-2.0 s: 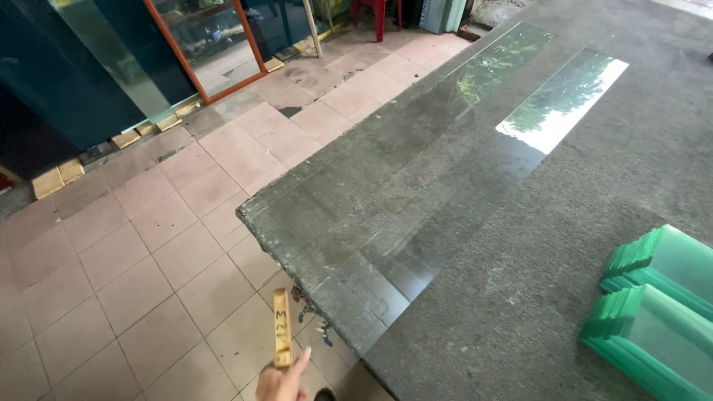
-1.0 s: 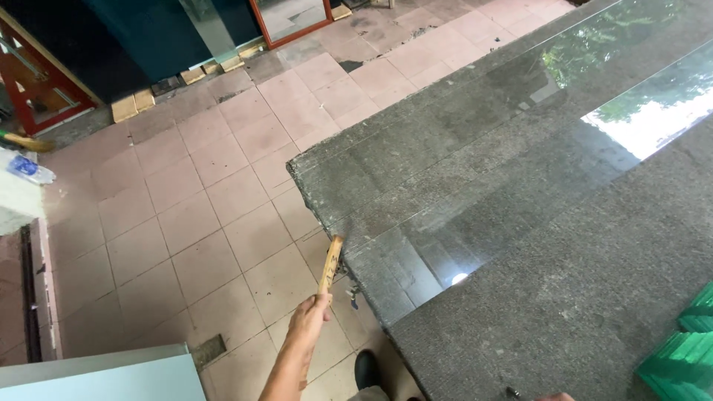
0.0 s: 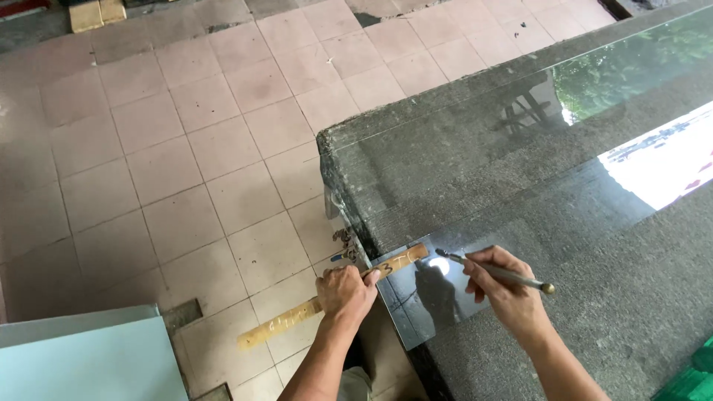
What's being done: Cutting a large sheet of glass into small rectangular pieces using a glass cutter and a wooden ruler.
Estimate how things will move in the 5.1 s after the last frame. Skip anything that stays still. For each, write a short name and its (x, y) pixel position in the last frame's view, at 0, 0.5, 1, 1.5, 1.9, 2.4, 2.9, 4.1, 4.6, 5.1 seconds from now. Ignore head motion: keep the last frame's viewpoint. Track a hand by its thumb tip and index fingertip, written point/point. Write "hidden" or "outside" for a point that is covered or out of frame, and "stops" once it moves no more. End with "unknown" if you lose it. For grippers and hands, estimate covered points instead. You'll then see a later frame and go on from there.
wooden ruler: (333, 296) (333, 292) (334, 291) (334, 291) (334, 290) (342, 302) (361, 355) (315, 351) (517, 394) (344, 314)
metal glass cutter: (496, 271) (470, 251) (470, 251) (466, 250) (464, 252) (475, 267) (504, 326) hidden hidden outside
left hand: (375, 270)/(356, 282) (376, 267)/(356, 283) (378, 268)/(358, 283) (378, 267)/(358, 285) (377, 265)/(354, 276) (384, 280)/(361, 290) (408, 332)/(382, 335) (339, 323)/(336, 325) (543, 397)/(520, 374) (386, 281)/(367, 297)
right hand: (469, 266)/(466, 266) (443, 245)/(448, 250) (447, 244)/(453, 251) (442, 241)/(450, 249) (442, 242)/(449, 251) (448, 260)/(461, 266) (480, 316)/(492, 322) unknown

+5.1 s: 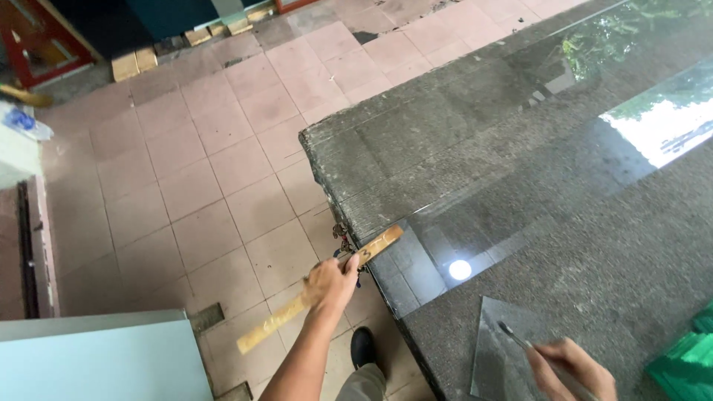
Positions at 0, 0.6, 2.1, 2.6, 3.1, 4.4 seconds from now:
wooden ruler: (321, 288) (327, 273) (372, 322) (377, 263) (305, 301) (364, 294)
metal glass cutter: (548, 363) (443, 229) (542, 366) hidden hidden (563, 396)
long clear glass strip: (563, 178) (563, 178) (578, 177) (439, 235) (566, 180) (571, 179)
small rectangular glass piece: (515, 351) (515, 351) (515, 351) (509, 359) (505, 365) hidden
left hand: (357, 257)/(343, 274) (366, 247)/(348, 262) (400, 307)/(374, 312) (240, 258)/(231, 263) (324, 303)/(318, 303) (376, 258)/(365, 266)
right hand: (524, 351)/(524, 347) (424, 225)/(432, 229) (502, 348)/(508, 345) unknown

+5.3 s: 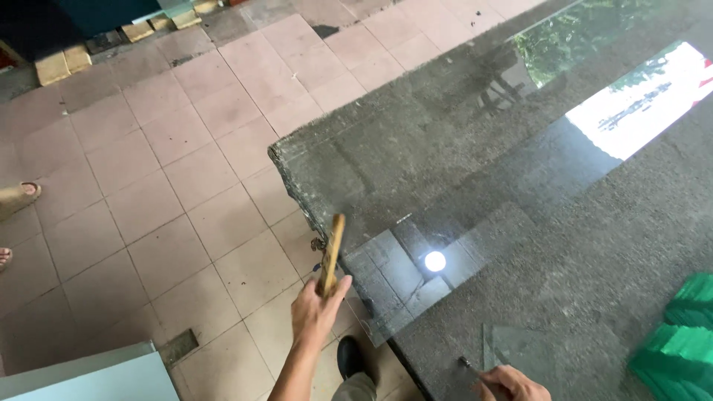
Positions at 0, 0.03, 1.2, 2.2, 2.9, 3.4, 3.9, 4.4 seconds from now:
wooden ruler: (321, 306) (317, 305) (296, 296) (297, 297) (339, 383) (345, 319) (257, 349) (391, 368)
metal glass cutter: (490, 384) (488, 380) (416, 239) (412, 244) (473, 337) (496, 392) outside (558, 393)
long clear glass strip: (540, 184) (540, 184) (540, 184) (540, 184) (540, 184) (541, 188) (522, 191) (522, 191)
small rectangular glass piece: hidden hidden hidden hidden hidden hidden (300, 332) (514, 372)
left hand: (343, 279)/(332, 291) (338, 280)/(329, 294) (336, 266)/(318, 286) (340, 267)/(324, 282) (388, 349)/(370, 367) (361, 289)/(355, 297) (284, 357)/(283, 361) (422, 357)/(408, 360)
right hand: (482, 381)/(488, 382) (483, 376)/(487, 377) (392, 240)/(399, 244) (391, 242)/(402, 243) (448, 325)/(463, 328) unknown

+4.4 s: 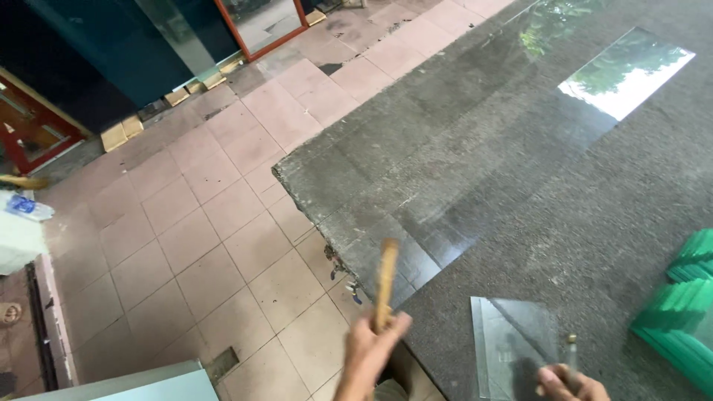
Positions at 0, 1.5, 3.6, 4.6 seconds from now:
wooden ruler: (379, 332) (305, 288) (303, 347) (305, 290)
metal glass cutter: (572, 365) (396, 227) outside (507, 280)
small rectangular glass piece: (524, 349) (515, 331) (515, 331) hidden
small rectangular glass piece: hidden hidden (350, 371) (524, 342)
left hand: (404, 319)/(397, 326) (336, 259)/(326, 279) (334, 338)/(335, 342) (332, 261)/(324, 282)
right hand: (541, 372)/(542, 377) (375, 226)/(385, 228) (492, 391)/(480, 393) (480, 268)/(473, 277)

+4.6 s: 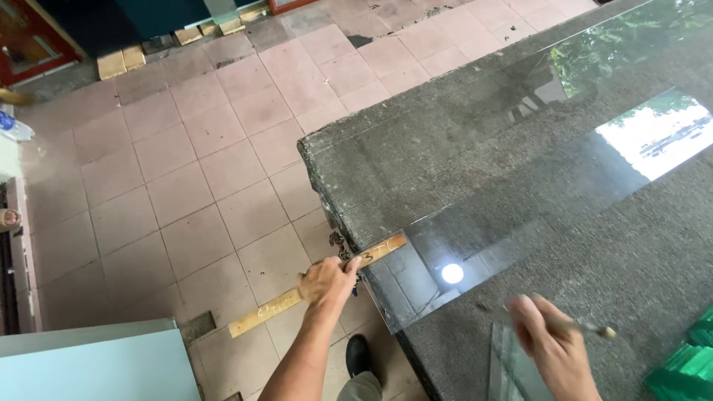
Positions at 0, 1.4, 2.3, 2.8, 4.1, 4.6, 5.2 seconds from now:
wooden ruler: (319, 285) (332, 300) (360, 306) (294, 316) (320, 271) (323, 269) (329, 279)
metal glass cutter: (551, 323) (452, 260) (497, 387) outside (499, 267) (438, 227) (447, 242)
long clear glass strip: (551, 200) (551, 200) (544, 208) (532, 207) stops
small rectangular glass piece: hidden hidden hidden (330, 325) (530, 372) stops
left hand: (354, 259)/(339, 279) (372, 273)/(356, 291) (382, 278)/(373, 287) (316, 317)/(315, 318) (361, 246)/(345, 261) (364, 245)/(344, 260) (369, 255)/(352, 268)
right hand: (524, 305)/(511, 311) (430, 254)/(441, 257) unknown

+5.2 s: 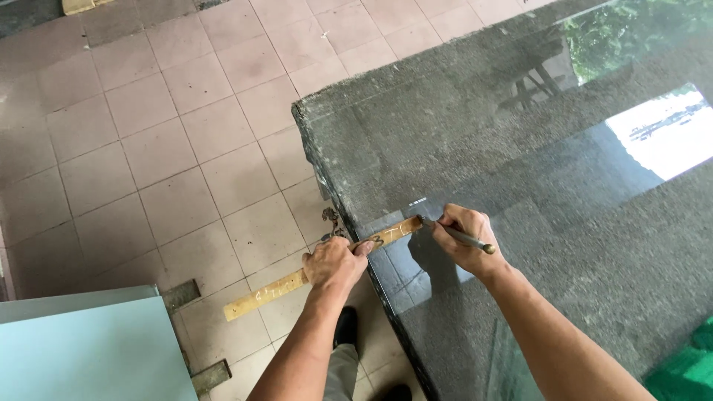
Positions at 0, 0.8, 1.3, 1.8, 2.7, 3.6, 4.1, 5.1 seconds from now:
wooden ruler: (324, 267) (359, 310) (361, 276) (291, 301) (352, 279) (297, 262) (302, 252) (314, 270)
metal glass cutter: (459, 235) (555, 389) outside outside (612, 399) (487, 266) (441, 214) (452, 237)
long clear glass strip: (546, 195) (553, 200) (540, 206) (530, 197) (534, 204) (521, 199) stops
small rectangular glass piece: hidden hidden hidden (346, 330) (544, 375) hidden hidden (524, 363)
left hand: (370, 243)/(350, 255) (392, 290)/(369, 294) (385, 255)/(367, 253) (314, 302)/(306, 311) (376, 249)/(361, 250) (340, 234)/(327, 251) (345, 228)/(328, 244) (358, 244)/(340, 259)
right hand: (437, 226)/(447, 229) (517, 366)/(518, 363) unknown

